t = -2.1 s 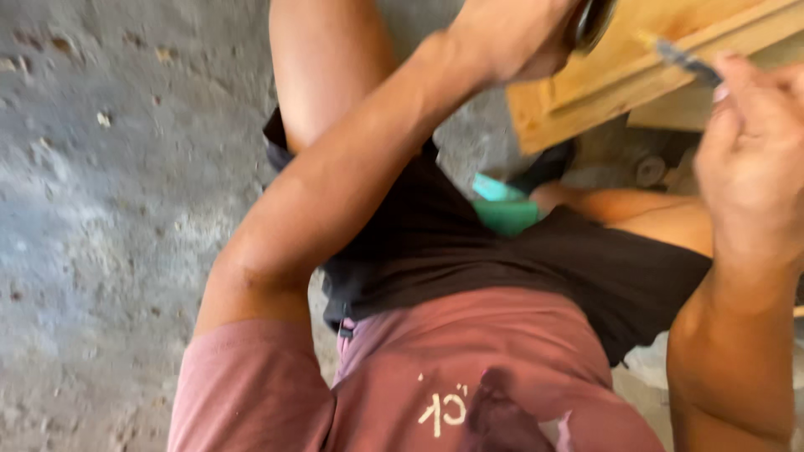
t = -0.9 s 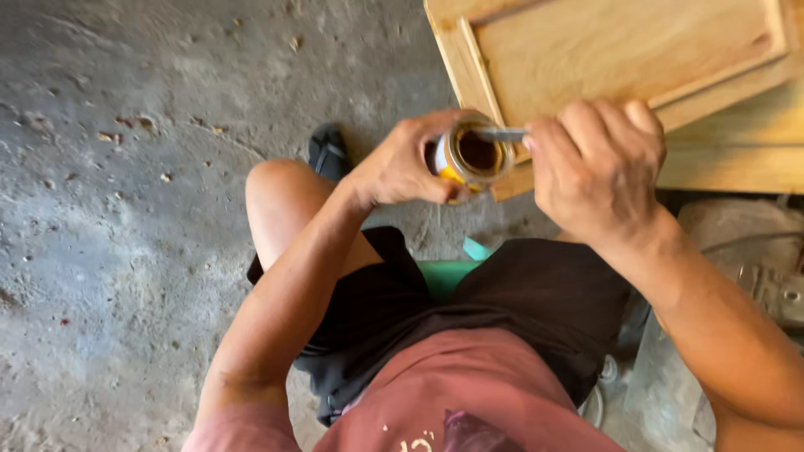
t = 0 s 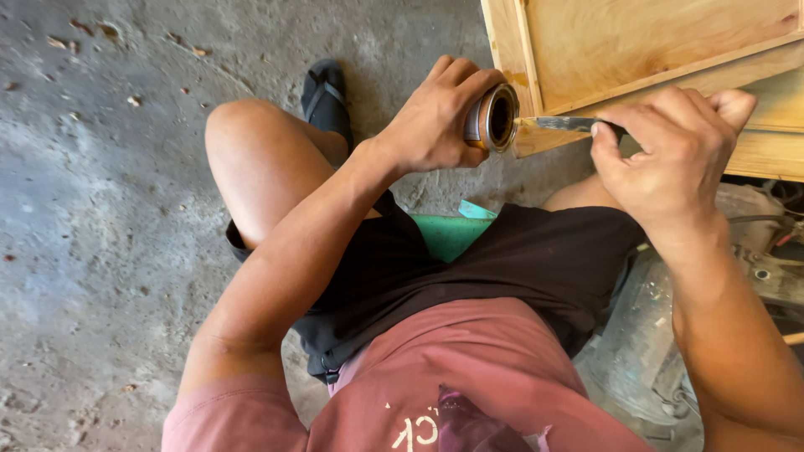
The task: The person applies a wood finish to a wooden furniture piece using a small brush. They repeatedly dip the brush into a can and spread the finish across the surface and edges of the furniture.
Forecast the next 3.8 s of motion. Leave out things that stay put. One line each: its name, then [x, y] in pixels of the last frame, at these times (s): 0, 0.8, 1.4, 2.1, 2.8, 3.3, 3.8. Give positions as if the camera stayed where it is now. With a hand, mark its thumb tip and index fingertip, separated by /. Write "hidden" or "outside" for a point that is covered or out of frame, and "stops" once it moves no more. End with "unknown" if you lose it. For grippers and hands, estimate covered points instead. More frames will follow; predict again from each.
small open metal can of wood finish: [491, 118] [506, 99] [509, 103] [507, 105] stops
thin flat metal blade applicator: [572, 123] [532, 143] [522, 144] [524, 145] [526, 146] [525, 147] hidden
left hand: [476, 151]/[499, 74] [485, 102]/[500, 73] [489, 107]/[501, 87] stops
right hand: [602, 131]/[607, 130] [545, 156]/[538, 137] [534, 163]/[538, 142] [535, 167]/[543, 148] [543, 161]/[537, 142] [531, 168]/[538, 148] [534, 165]/[542, 143]

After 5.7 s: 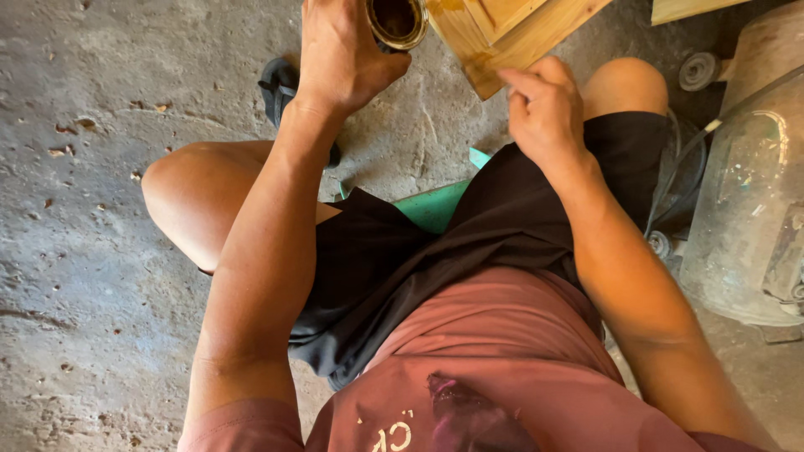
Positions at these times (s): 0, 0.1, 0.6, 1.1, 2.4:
small open metal can of wood finish: [396, 19] [395, 18] [408, 20] [439, 11] [636, 84]
thin flat metal blade applicator: [500, 74] [508, 69] [529, 48] [546, 31] [753, 102]
left hand: [394, 51]/outside [393, 52]/outside [402, 51]/outside [437, 47]/outside [624, 131]/[661, 27]
right hand: [522, 86]/[508, 68] [523, 92]/[509, 74] [538, 71]/[531, 46] [558, 41]/[556, 21] [750, 128]/[758, 116]

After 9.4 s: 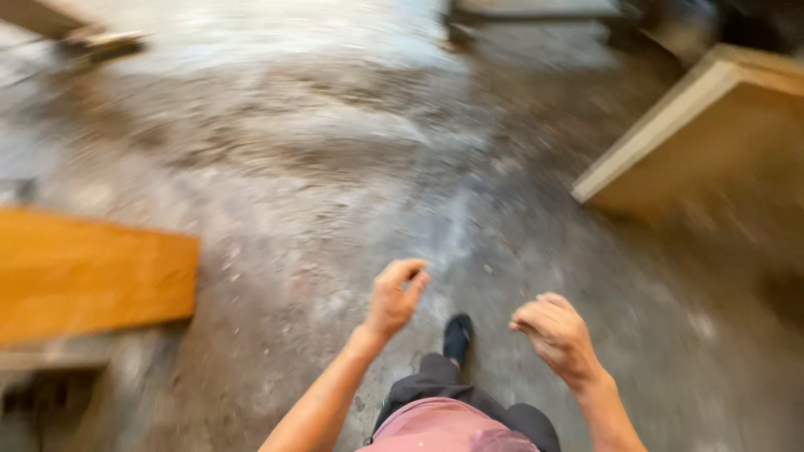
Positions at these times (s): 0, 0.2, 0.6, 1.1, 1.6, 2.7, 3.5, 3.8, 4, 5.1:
left hand: [425, 281]/[423, 268] [398, 282]/[395, 269] [374, 160]/[370, 151] [236, 22]/[237, 32] outside outside outside outside outside outside
right hand: [513, 324]/[517, 323] [457, 281]/[458, 275] [396, 144]/[407, 143] outside outside outside outside outside outside outside

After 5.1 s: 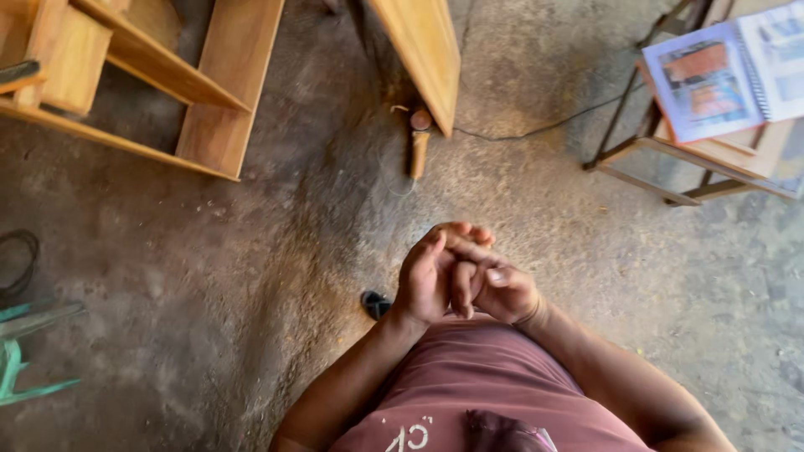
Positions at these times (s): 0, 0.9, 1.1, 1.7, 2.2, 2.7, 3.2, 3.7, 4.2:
left hand: [432, 238]/[455, 243] [147, 345]/[152, 332] [111, 335]/[120, 329] [18, 337]/[14, 333] outside/[19, 368] outside outside outside outside
right hand: [490, 278]/[447, 265] [188, 376]/[150, 358] [175, 368]/[167, 366] [75, 296]/[74, 300] outside/[0, 269] outside outside outside outside

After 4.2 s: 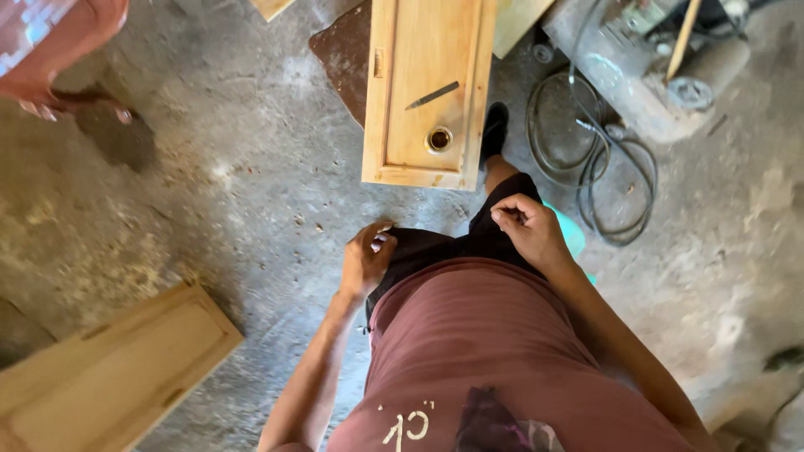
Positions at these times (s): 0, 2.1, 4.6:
small open metal can of wood finish: [438, 141] [449, 141] [452, 128]
thin flat metal blade applicator: [432, 95] [487, 122] [475, 128]
left hand: [393, 236]/[391, 220] [448, 141]/[432, 127] [451, 134]/[441, 128]
right hand: [496, 214]/[496, 211] [510, 114]/[501, 115] [490, 128]/[481, 127]

